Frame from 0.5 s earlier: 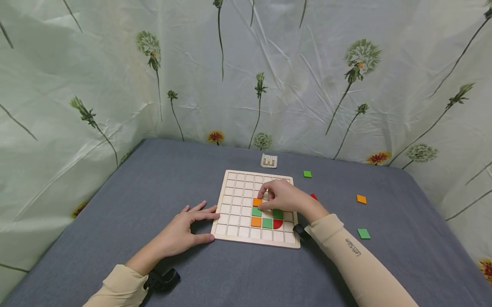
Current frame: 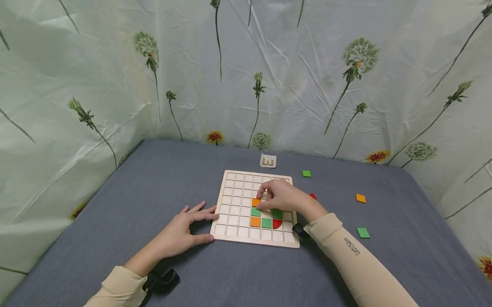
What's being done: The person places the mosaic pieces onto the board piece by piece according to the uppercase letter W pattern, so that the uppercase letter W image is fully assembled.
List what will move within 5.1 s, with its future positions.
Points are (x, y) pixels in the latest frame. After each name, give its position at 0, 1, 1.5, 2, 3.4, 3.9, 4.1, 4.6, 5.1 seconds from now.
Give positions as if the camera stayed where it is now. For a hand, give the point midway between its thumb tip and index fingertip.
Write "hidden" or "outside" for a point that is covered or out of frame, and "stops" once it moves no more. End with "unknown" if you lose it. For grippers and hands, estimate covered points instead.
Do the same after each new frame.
green square tile: (363, 233) (363, 233) (363, 233) (363, 233) (364, 232) (363, 229) (364, 229) (358, 225) (338, 211)
right hand: (255, 207) (271, 203) (309, 209) (354, 227) (363, 235) (362, 233) (363, 233) (356, 228) (337, 215)

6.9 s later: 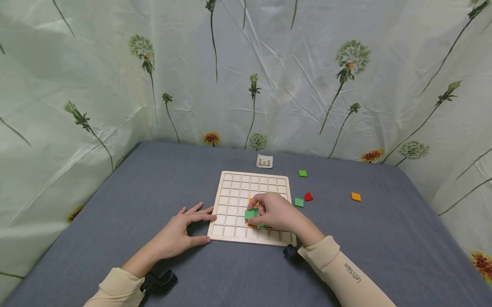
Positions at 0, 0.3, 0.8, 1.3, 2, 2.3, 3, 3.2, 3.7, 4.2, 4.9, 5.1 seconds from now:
green square tile: (250, 215) (245, 218) stops
right hand: (246, 219) (242, 222) (239, 224) (239, 224) (247, 216) (263, 206) (306, 193) (310, 195) (308, 199) stops

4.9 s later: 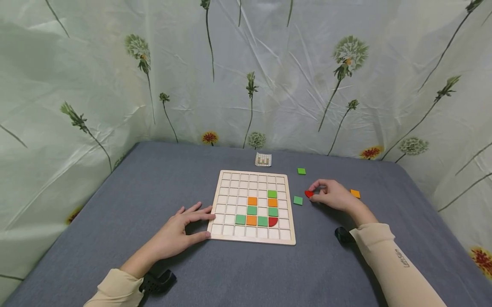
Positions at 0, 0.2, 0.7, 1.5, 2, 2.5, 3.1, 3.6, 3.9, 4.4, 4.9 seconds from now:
red quarter-circle tile: (309, 194) (310, 194) (309, 195) (296, 193) (275, 197) (253, 210) (235, 215) (230, 218) stops
right hand: (309, 197) (310, 198) (311, 199) (298, 197) (276, 202) (255, 214) (237, 219) (230, 223) (230, 223) (231, 222) (236, 219)

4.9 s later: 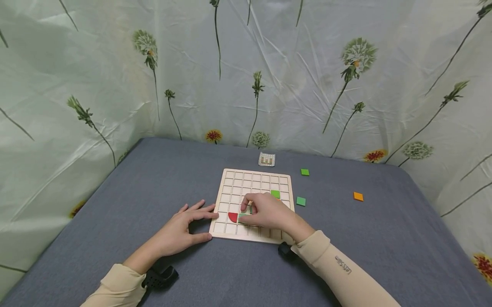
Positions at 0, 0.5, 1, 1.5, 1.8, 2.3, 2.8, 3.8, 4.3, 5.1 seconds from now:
green square tile: (301, 201) (301, 201) (301, 201) (301, 201) (301, 201) (301, 201) (301, 201) (301, 200) (299, 198) (265, 194)
right hand: (239, 218) (256, 211) (279, 205) (299, 199) (306, 201) (305, 205) (305, 205) (302, 204) (301, 201) (266, 197)

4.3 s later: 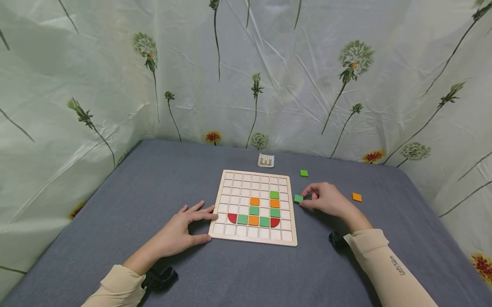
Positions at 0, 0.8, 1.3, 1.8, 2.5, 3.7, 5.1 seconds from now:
green square tile: (298, 199) (265, 194) (238, 203) (234, 206) stops
right hand: (300, 202) (265, 198) (238, 207) (234, 210) (234, 211) (254, 204) (353, 197)

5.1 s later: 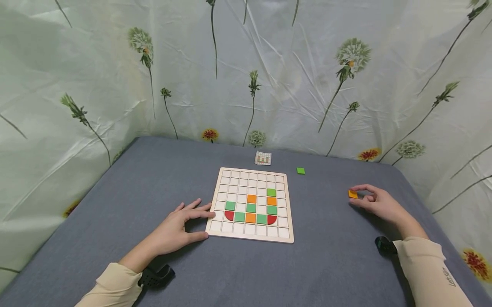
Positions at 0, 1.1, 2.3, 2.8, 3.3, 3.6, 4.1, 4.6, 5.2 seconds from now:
orange square tile: (353, 194) (353, 197) (338, 189) (312, 182) (289, 179) (275, 180) (257, 183) (243, 190) (232, 195)
right hand: (349, 195) (351, 199) (335, 191) (311, 184) (286, 182) (272, 183) (253, 188) (240, 194) (228, 199)

